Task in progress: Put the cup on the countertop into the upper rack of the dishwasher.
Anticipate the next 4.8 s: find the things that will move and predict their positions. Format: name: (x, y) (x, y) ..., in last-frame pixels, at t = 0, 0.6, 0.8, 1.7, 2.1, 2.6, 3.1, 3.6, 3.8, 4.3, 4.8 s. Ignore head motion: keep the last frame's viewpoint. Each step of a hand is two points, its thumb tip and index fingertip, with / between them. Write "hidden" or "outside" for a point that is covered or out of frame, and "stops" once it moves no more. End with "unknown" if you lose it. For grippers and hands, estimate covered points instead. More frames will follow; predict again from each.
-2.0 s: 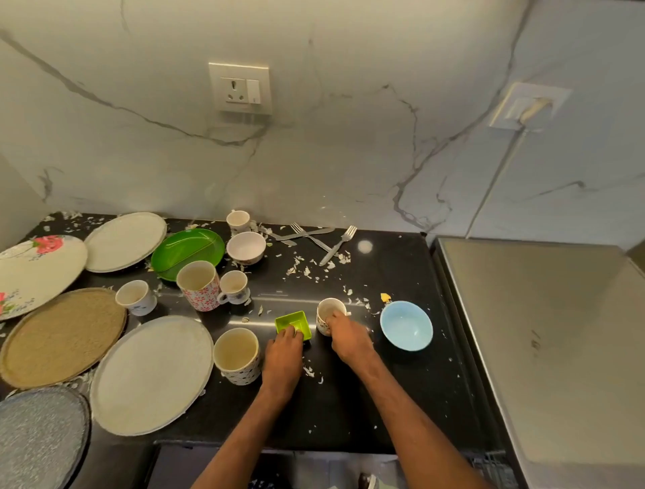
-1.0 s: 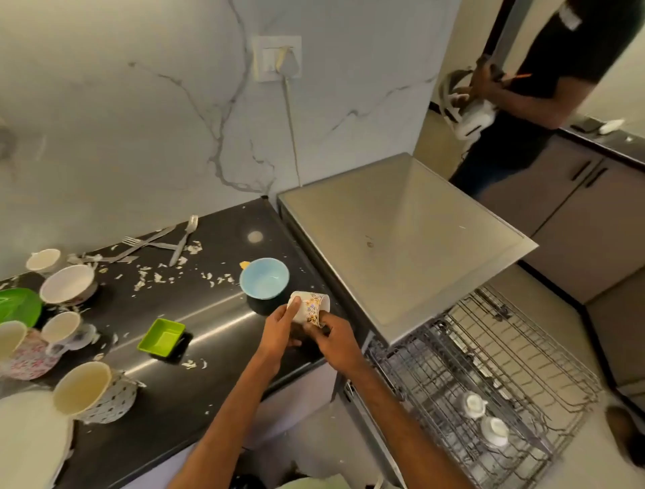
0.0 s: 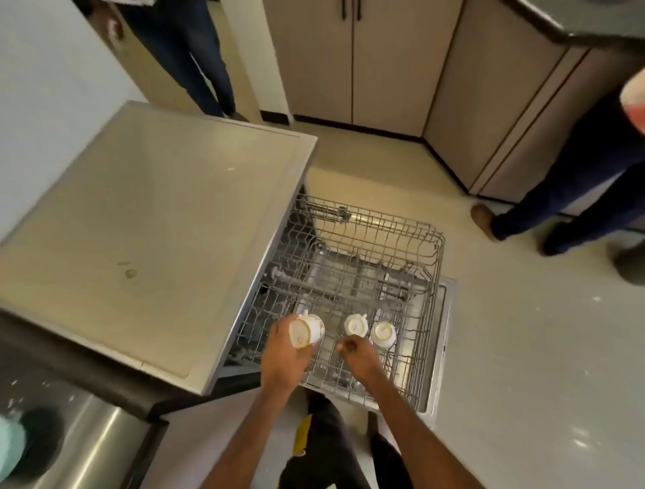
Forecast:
small white cup with orange pattern: (305, 330) (330, 317) (328, 311) (335, 316) (332, 318) (333, 318) (332, 315) hidden hidden hidden hidden
left hand: (315, 347)/(297, 317) (336, 332)/(328, 306) (332, 326)/(323, 301) (335, 330)/(334, 304) (328, 320)/(327, 307) (331, 318)/(330, 312) (322, 316)/(325, 303) (298, 292)/(299, 283) (238, 297)/(234, 280) outside outside
right hand: (338, 346)/(340, 347) (349, 321)/(347, 317) (349, 322)/(346, 318) (352, 331)/(348, 314) (349, 330)/(347, 308) (347, 332)/(345, 304) (346, 333)/(347, 305) (302, 306)/(296, 281) (248, 314)/(237, 283) outside outside

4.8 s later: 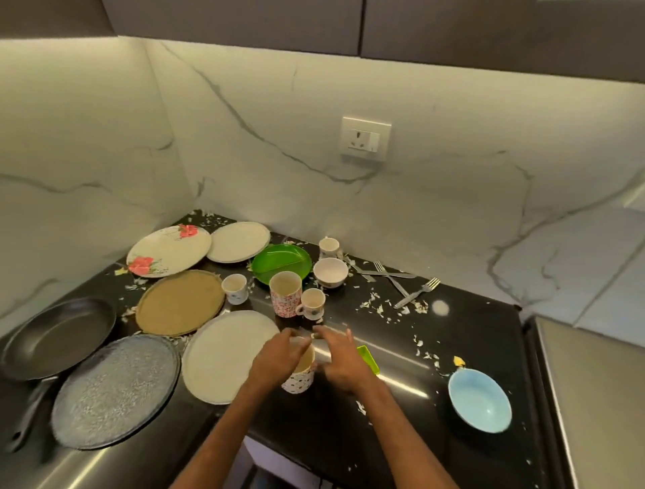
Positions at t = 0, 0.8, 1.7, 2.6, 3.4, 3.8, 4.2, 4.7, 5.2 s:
cream mug with dark dots: (298, 367) (341, 349) outside outside outside outside outside outside outside
left hand: (307, 340)/(298, 334) (343, 320)/(337, 323) outside outside outside outside outside outside outside
right hand: (313, 365)/(314, 328) (351, 370)/(367, 337) outside outside outside outside outside outside outside

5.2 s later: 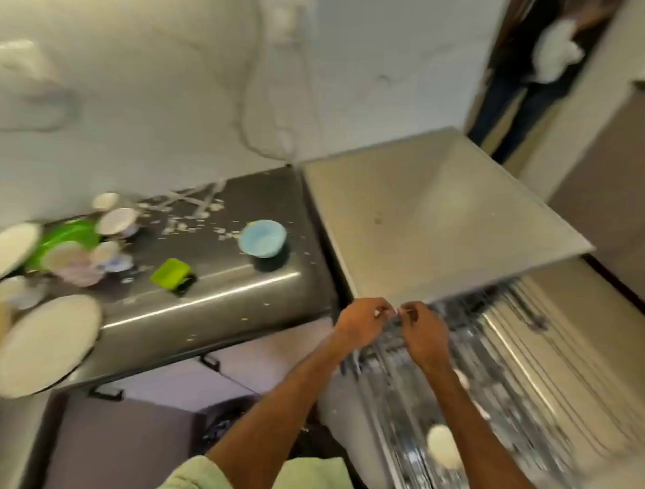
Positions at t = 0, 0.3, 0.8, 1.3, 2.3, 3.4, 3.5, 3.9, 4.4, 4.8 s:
light blue bowl: (262, 239) (262, 239) (262, 239) (238, 239) (484, 278) (563, 377) (563, 377) (567, 374) (604, 364) hidden
left hand: (388, 311)/(391, 314) (256, 273)/(261, 272) (149, 280)/(147, 271) (217, 256)/(215, 251) (493, 268)/(483, 278) (533, 277)/(549, 267) (532, 277)/(550, 268) (529, 276)/(547, 269) (523, 283)/(531, 253) (359, 254)/(362, 222)
right hand: (401, 314)/(402, 314) (274, 281)/(276, 279) (204, 255)/(214, 233) (245, 255)/(247, 250) (454, 287)/(507, 265) (552, 385)/(571, 387) (554, 386)/(571, 386) (560, 388)/(583, 392) (569, 308)/(596, 298) (399, 237)/(408, 233)

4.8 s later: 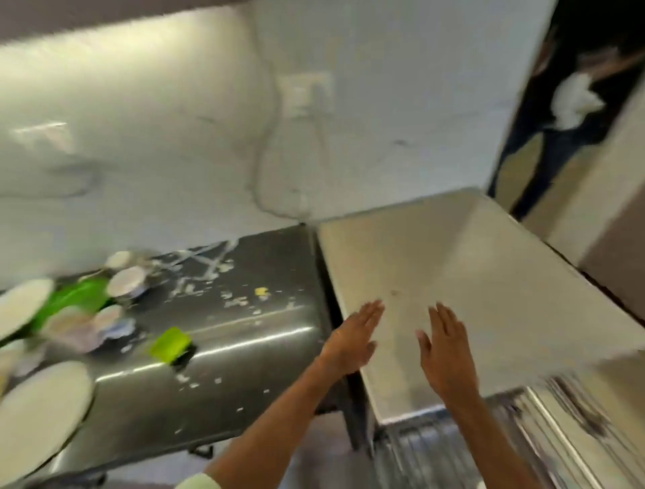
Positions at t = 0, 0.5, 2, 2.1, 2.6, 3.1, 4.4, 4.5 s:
mug with red flowers: (73, 329) (73, 329) (83, 348) (87, 352) (109, 376) (166, 342) (534, 429) (533, 439)
left hand: (374, 341)/(378, 303) (140, 367)/(126, 332) (119, 392)/(101, 367) (117, 392)/(101, 369) (100, 412)/(96, 410) (148, 365)/(146, 339) (521, 389)/(533, 411) (535, 407)/(532, 416)
right hand: (420, 328)/(431, 319) (202, 334)/(209, 309) (77, 354)/(78, 350) (79, 359)/(84, 354) (106, 400)/(102, 389) (176, 350)/(173, 347) (523, 466)/(563, 408) (526, 470)/(558, 413)

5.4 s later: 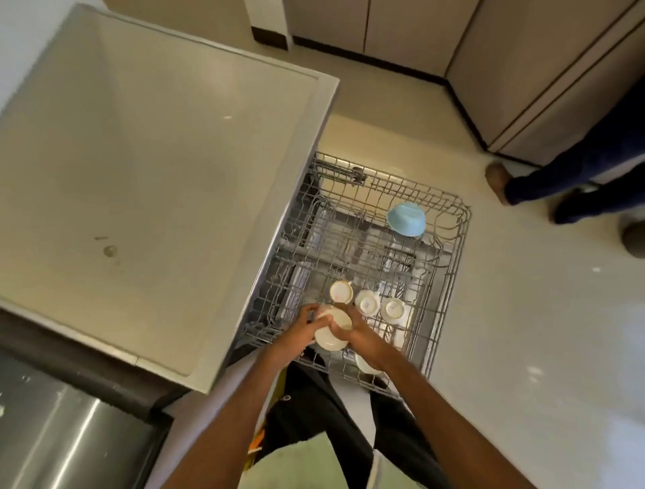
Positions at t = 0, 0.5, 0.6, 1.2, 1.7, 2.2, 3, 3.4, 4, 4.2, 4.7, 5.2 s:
small white bowl: outside outside outside outside outside outside outside outside outside outside outside (183, 331)
left hand: (330, 319)/(324, 308) (326, 334)/(325, 323) (324, 336)/(323, 322) (323, 319)/(320, 305) (146, 392)/(129, 369) outside outside outside outside outside outside (176, 336)/(165, 323)
right hand: (328, 329)/(332, 312) (332, 334)/(333, 317) (334, 334)/(334, 320) (357, 323)/(355, 308) (140, 367)/(105, 357) outside outside outside outside outside outside (173, 391)/(185, 311)

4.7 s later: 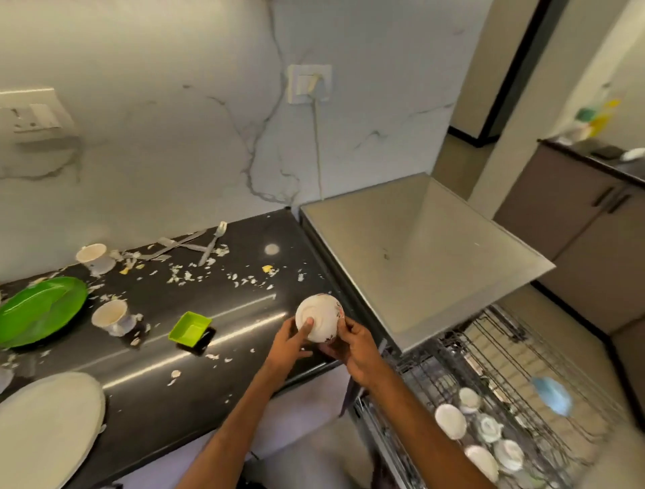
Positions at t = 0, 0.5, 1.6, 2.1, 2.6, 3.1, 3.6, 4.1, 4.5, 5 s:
small white bowl: (319, 318) (430, 306) (525, 360) stops
small green square bowl: (190, 329) (190, 329) (190, 329) (190, 329) (190, 329) (190, 329) (190, 329) (206, 329) (264, 305) (338, 291)
left hand: (314, 319)/(307, 317) (439, 301)/(422, 296) (527, 303)/(544, 277) (528, 304)/(538, 281) (530, 297)/(540, 272) (435, 327)/(435, 305) (232, 354)/(230, 337) (185, 394)/(176, 371) (199, 369)/(188, 356) (320, 298)/(314, 298)
right hand: (336, 321)/(328, 315) (433, 318)/(447, 295) (512, 351)/(541, 363) (514, 364)/(534, 353) (533, 336)/(553, 327) (438, 280)/(443, 264) (263, 319)/(255, 297) (204, 354)/(203, 336) (269, 316)/(270, 313) (349, 296)/(345, 294)

